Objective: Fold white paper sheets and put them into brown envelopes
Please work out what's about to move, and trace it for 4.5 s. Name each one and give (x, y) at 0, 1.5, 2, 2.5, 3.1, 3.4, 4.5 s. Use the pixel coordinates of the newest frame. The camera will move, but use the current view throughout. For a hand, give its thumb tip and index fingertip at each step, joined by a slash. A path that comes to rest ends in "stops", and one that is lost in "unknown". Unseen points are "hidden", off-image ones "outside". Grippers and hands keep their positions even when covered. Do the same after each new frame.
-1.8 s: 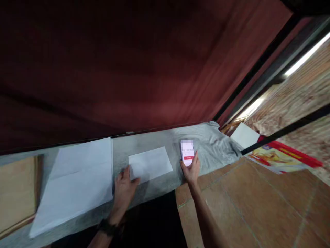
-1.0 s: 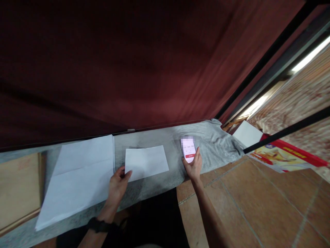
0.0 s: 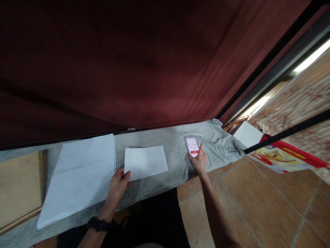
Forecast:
folded white paper sheet: (146, 163) (149, 166) (150, 166) (149, 166) (151, 166) (153, 166) (148, 186)
left hand: (130, 172)/(128, 172) (136, 175)/(132, 166) (136, 177)/(131, 165) (136, 177)/(129, 165) (135, 180)/(137, 165) (133, 181)/(137, 168) (129, 199)/(140, 191)
right hand: (190, 154)/(201, 145) (166, 167)/(166, 156) (166, 168)/(167, 158) (167, 168)/(165, 158) (160, 166)/(158, 161) (140, 162)/(140, 162) unknown

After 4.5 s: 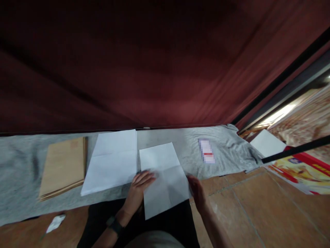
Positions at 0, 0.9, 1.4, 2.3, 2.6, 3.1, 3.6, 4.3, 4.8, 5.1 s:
folded white paper sheet: (163, 178) (164, 170) (164, 172) (163, 161) (164, 172) (163, 158) stops
left hand: (147, 185)/(156, 181) (144, 194)/(160, 185) (142, 188)/(155, 187) (151, 171)/(153, 172) (146, 186)/(155, 185) (150, 163)/(149, 166) (148, 158)/(146, 161) (148, 157)/(145, 159) (155, 156)/(155, 149) (162, 160)/(163, 150)

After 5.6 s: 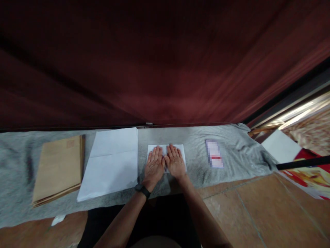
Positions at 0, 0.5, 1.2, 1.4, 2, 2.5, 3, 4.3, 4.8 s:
left hand: (162, 160)/(161, 149) (160, 159)/(154, 149) (164, 161)/(165, 151) (164, 161)/(165, 151) (162, 161)/(163, 150) (162, 162)/(158, 151) (161, 170)/(161, 159) (160, 175)/(157, 163) (163, 179)/(163, 166)
right hand: (166, 157)/(167, 147) (178, 157)/(182, 148) (168, 159)/(169, 149) (170, 158)/(173, 148) (170, 157)/(171, 148) (175, 159)/(179, 149) (180, 161)/(184, 152) (183, 159)/(183, 155) (185, 162)/(184, 162)

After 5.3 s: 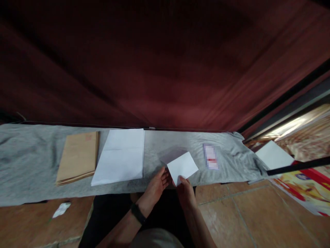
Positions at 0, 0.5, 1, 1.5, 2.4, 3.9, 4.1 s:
folded white paper sheet: (180, 167) (180, 162) (175, 164) (171, 170) (170, 168) (173, 160) (169, 159)
left hand: (164, 168)/(169, 170) (172, 163)/(171, 158) (167, 165)/(167, 162) (163, 170)/(163, 165) (157, 184)/(164, 181) (162, 162)/(160, 161) (160, 165)/(158, 163)
right hand: (180, 177)/(181, 175) (177, 182)/(178, 183) (181, 180)/(182, 181) (181, 185)/(186, 173) (183, 185)/(177, 177) (180, 147)/(178, 139) (161, 164)/(161, 155)

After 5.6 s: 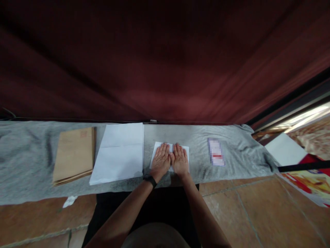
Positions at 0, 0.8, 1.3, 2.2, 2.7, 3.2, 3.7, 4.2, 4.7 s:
folded white paper sheet: (171, 156) (172, 158) (170, 157) (171, 157) (171, 157) (180, 143) (175, 165) (174, 165) (175, 162)
left hand: (168, 156)/(168, 146) (161, 157)/(158, 146) (167, 161)/(167, 150) (157, 165)/(154, 155) (160, 158)/(159, 159) (169, 161)/(174, 162) (166, 185)/(174, 177) (163, 184)/(174, 179) (166, 175)/(169, 174)
right hand: (172, 154)/(174, 146) (185, 158)/(191, 150) (171, 160)/(173, 150) (186, 164)/(190, 155) (187, 164)/(190, 155) unknown

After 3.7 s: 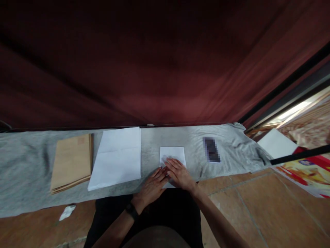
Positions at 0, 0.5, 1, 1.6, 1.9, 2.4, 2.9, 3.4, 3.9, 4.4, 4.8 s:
folded white paper sheet: (173, 165) (172, 166) (172, 162) (172, 159) stops
left hand: (165, 186)/(172, 177) (161, 185)/(172, 179) (164, 176)/(167, 175) (160, 161)/(160, 164) (160, 158)/(159, 161) (160, 156)/(158, 157) (161, 155)/(158, 156) (170, 163)/(170, 154) (167, 164)/(169, 153) (163, 164)/(162, 153) (178, 162)/(176, 151)
right hand: (170, 172)/(165, 163) (177, 155)/(175, 147) (185, 179)/(181, 173) (184, 161)/(184, 165) (183, 159)/(185, 162) (183, 156)/(185, 158) (172, 163)/(173, 153) (174, 163)/(173, 154) (166, 158)/(165, 149) (181, 158)/(182, 149) (181, 158)/(183, 149)

